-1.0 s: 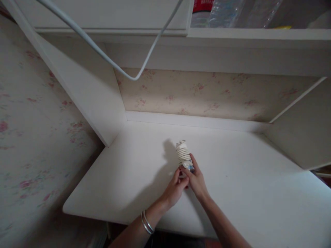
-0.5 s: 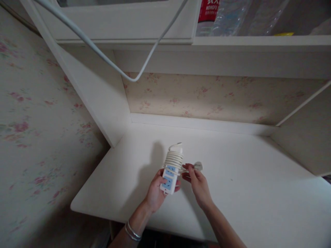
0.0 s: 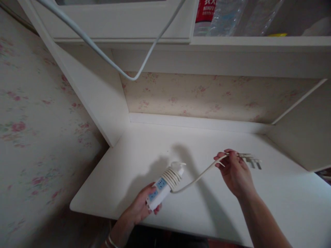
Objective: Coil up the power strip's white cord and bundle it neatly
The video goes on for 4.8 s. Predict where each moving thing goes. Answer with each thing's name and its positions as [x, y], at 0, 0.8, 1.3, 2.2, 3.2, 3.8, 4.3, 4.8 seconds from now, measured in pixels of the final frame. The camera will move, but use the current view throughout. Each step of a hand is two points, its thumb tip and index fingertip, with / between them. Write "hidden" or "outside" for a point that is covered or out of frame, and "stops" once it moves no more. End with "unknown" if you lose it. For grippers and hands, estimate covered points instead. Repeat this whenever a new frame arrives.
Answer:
white power strip with cord: [165, 186] [146, 174] [175, 192] [148, 166] [142, 161] [171, 193] [149, 175] [160, 192]
left hand: [157, 187]/[159, 188] [140, 175]/[143, 183] [166, 188]/[171, 192] [141, 170]/[143, 175] [139, 164]/[140, 159] [161, 187]/[168, 184] [143, 175]/[147, 171] [151, 186]/[157, 181]
right hand: [232, 151]/[225, 152] [256, 158]/[250, 155] [188, 169]/[185, 168] [222, 163]/[222, 161] [228, 167]/[226, 167] [171, 164]/[163, 164] [185, 164]/[181, 161] [177, 159]/[173, 161]

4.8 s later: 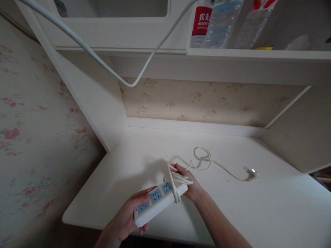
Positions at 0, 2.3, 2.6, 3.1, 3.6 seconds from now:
white power strip with cord: [160, 200] [102, 179] [115, 167] [121, 166] [122, 166]
left hand: [150, 194]/[156, 188] [94, 187]/[95, 182] [110, 173]/[110, 167] [118, 167]/[115, 165] [119, 170]/[116, 168]
right hand: [176, 164]/[173, 166] [246, 160]/[247, 162] [213, 174]/[210, 173] [229, 182]/[226, 182] [234, 173]/[235, 172]

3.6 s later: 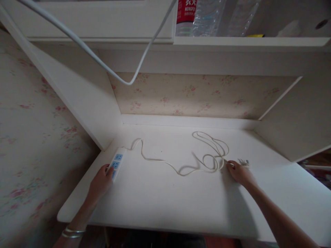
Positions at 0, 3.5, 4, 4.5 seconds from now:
white power strip with cord: [116, 163] [112, 168] [114, 167] [112, 170]
left hand: [113, 167]/[111, 165] [145, 165]/[145, 171] [133, 158]/[134, 163] [157, 166]/[160, 174]
right hand: [227, 164]/[228, 163] [248, 116]/[240, 115] unknown

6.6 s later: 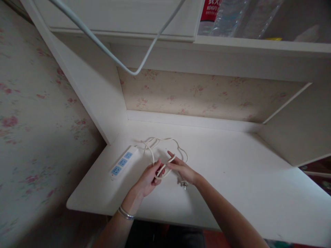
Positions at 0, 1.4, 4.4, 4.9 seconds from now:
left hand: [161, 160]/[162, 168] [173, 175]/[170, 173] [149, 154]/[151, 144] [172, 163]/[174, 161]
right hand: [167, 165]/[164, 155] [191, 163]/[190, 166] [266, 135]/[273, 141] unknown

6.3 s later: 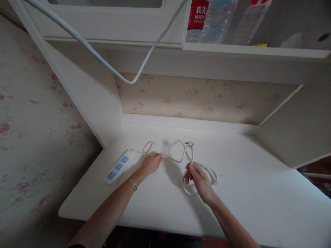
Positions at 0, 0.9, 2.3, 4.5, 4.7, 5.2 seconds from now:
white power strip with cord: [119, 167] [119, 169] [121, 170] [102, 175] [105, 175] [105, 175]
left hand: [163, 159]/[163, 160] [167, 164]/[168, 156] [170, 167]/[170, 164] [165, 154]/[169, 155] [171, 164]/[173, 163] [154, 164]/[153, 159]
right hand: [190, 164]/[186, 171] [168, 168]/[166, 158] [205, 138]/[202, 140] [267, 158]/[254, 158] [218, 166]/[218, 163] [182, 151]/[186, 162]

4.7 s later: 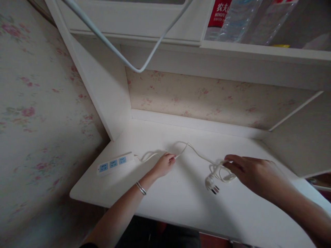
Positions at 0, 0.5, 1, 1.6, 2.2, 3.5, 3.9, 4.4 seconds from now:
white power strip with cord: [115, 164] [114, 164] [117, 165] [117, 166] [117, 166] [125, 167] [123, 166] [123, 161]
left hand: [176, 160]/[178, 159] [159, 159]/[158, 154] [165, 162]/[165, 162] [159, 156]/[158, 154] [163, 165]/[162, 156] [164, 156]/[162, 164] [158, 151]/[159, 161] [151, 147]/[147, 156]
right hand: [225, 165]/[225, 162] [189, 148]/[192, 159] [165, 148]/[164, 154] [180, 169]/[176, 166] [193, 139]/[192, 136] [171, 156]/[168, 153] [188, 150]/[188, 151] [263, 154]/[270, 159]

